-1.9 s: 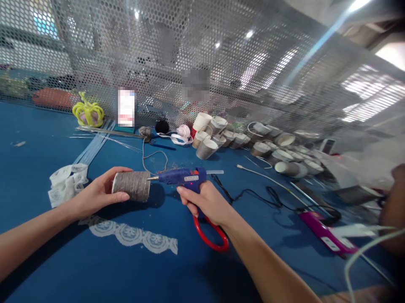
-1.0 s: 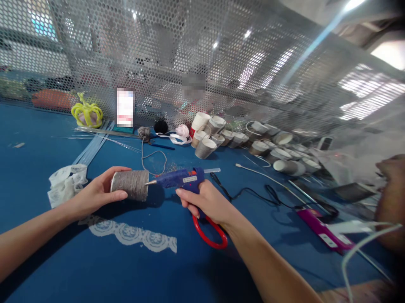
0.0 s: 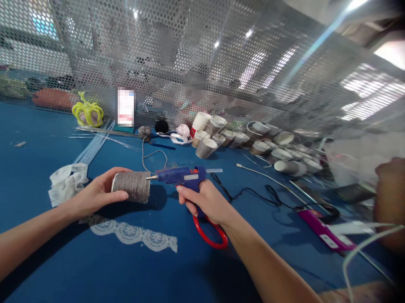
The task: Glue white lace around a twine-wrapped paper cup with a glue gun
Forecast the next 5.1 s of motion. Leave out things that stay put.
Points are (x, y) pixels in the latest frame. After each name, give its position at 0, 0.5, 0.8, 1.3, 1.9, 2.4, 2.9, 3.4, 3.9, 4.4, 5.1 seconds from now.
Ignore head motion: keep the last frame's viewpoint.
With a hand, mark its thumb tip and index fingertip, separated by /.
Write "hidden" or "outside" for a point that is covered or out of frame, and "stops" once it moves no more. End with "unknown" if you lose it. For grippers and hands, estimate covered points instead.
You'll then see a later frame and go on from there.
twine-wrapped paper cup: (132, 186) (133, 188) (132, 185) (131, 183) (137, 187) (140, 190) stops
blue glue gun: (184, 177) (183, 178) (183, 179) (183, 181) (201, 161) (196, 166) (200, 172) stops
white lace strip: (130, 233) (130, 233) (130, 233) (130, 233) (130, 233) (130, 233) (153, 240) (145, 237) (126, 211) (123, 200) (127, 194)
left hand: (131, 192)/(133, 175) (132, 190)/(134, 177) (130, 186)/(133, 176) (127, 181)/(131, 176) (137, 203)/(137, 181) (136, 203)/(131, 178) (151, 236)/(150, 239) (142, 237)/(135, 245) (125, 215)/(117, 219) (124, 203)/(117, 204) (121, 193)/(116, 196)
right hand: (177, 187)/(182, 203) (176, 188)/(181, 204) (176, 189)/(181, 206) (176, 194)/(182, 209) (202, 164)/(204, 176) (200, 169)/(205, 175) (172, 243)/(172, 237) (167, 238)/(165, 233) (147, 212)/(154, 217) (151, 203)/(152, 207) (151, 198)/(153, 203)

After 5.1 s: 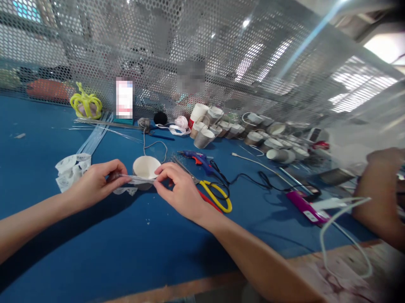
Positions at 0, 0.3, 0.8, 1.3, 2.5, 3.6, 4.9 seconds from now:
twine-wrapped paper cup: (146, 172) (147, 172) (146, 182) (144, 202) (145, 219) stops
white lace strip: (134, 179) (133, 177) (133, 179) (134, 192) (137, 201) (141, 199) (142, 201)
left hand: (129, 177)/(123, 180) (129, 175)/(124, 177) (132, 176)/(126, 179) (133, 187)/(124, 190) (135, 197)/(129, 208) (139, 196)/(132, 209) (139, 200)/(132, 212)
right hand: (157, 180)/(159, 185) (157, 179)/(160, 184) (160, 184)/(164, 187) (161, 195)/(166, 196) (160, 204)/(158, 197) (156, 194)/(156, 187) (153, 197)/(151, 185)

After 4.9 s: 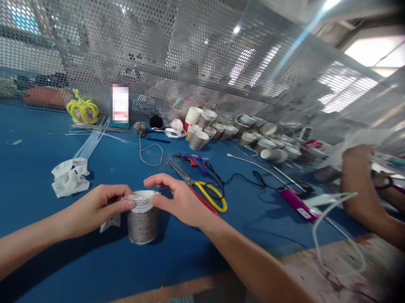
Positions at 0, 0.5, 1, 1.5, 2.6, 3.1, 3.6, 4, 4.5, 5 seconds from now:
twine-wrapped paper cup: (143, 219) (142, 219) (141, 216) (139, 193) (121, 158) (135, 177) (140, 184) (133, 174) (136, 177) (117, 154)
white lace strip: (137, 202) (136, 201) (136, 199) (128, 177) (106, 148) (122, 164) (126, 172) (119, 161) (123, 166) (102, 144)
left hand: (135, 201)/(127, 214) (133, 199)/(126, 213) (134, 196)/(127, 210) (127, 179)/(121, 192) (104, 155)/(99, 164) (117, 167)/(112, 179) (123, 176)/(118, 185) (115, 166)/(112, 177) (119, 169)/(113, 181) (99, 152)/(97, 158)
right hand: (147, 198)/(146, 186) (151, 193)/(147, 184) (146, 196)/(143, 186) (158, 175)/(154, 174) (153, 193)/(150, 187) (146, 194)/(149, 204) (142, 194)/(146, 205) (143, 194)/(145, 196) (144, 197)/(146, 200) (153, 210)/(162, 223)

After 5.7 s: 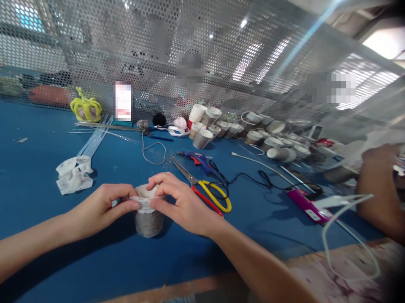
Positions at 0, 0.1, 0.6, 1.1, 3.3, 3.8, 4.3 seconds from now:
twine-wrapped paper cup: (149, 215) (150, 215) (152, 218) (145, 200) (141, 192) (136, 193) (137, 195)
white lace strip: (145, 204) (145, 204) (148, 202) (149, 200) (151, 215) (147, 218) (148, 219)
left hand: (140, 203)/(134, 213) (141, 203)/(135, 213) (145, 204)/(138, 216) (147, 247)/(164, 229) (146, 201)/(143, 179) (146, 204)/(144, 179) (146, 205)/(143, 180)
right hand: (149, 203)/(156, 207) (148, 206)/(154, 205) (144, 210)/(151, 208) (153, 198)/(150, 199) unknown

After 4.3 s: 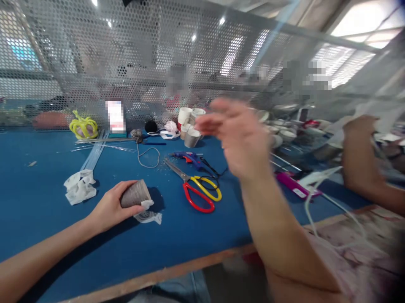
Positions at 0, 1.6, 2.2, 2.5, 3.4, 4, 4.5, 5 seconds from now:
twine-wrapped paper cup: (135, 195) (124, 183) (124, 184) (124, 184) (124, 184) (124, 186) (125, 188) (126, 190)
blue glue gun: (192, 159) (172, 181) (172, 180) (172, 180) (173, 180) (173, 179) (174, 176) (174, 175)
white lace strip: (147, 215) (135, 209) stops
left hand: (143, 203)/(139, 183) (127, 181)/(126, 179) (128, 182)/(126, 180) (128, 184)/(127, 180) (128, 183)/(126, 181) (128, 185)/(127, 181) (129, 189)/(127, 180) (128, 193)/(128, 181)

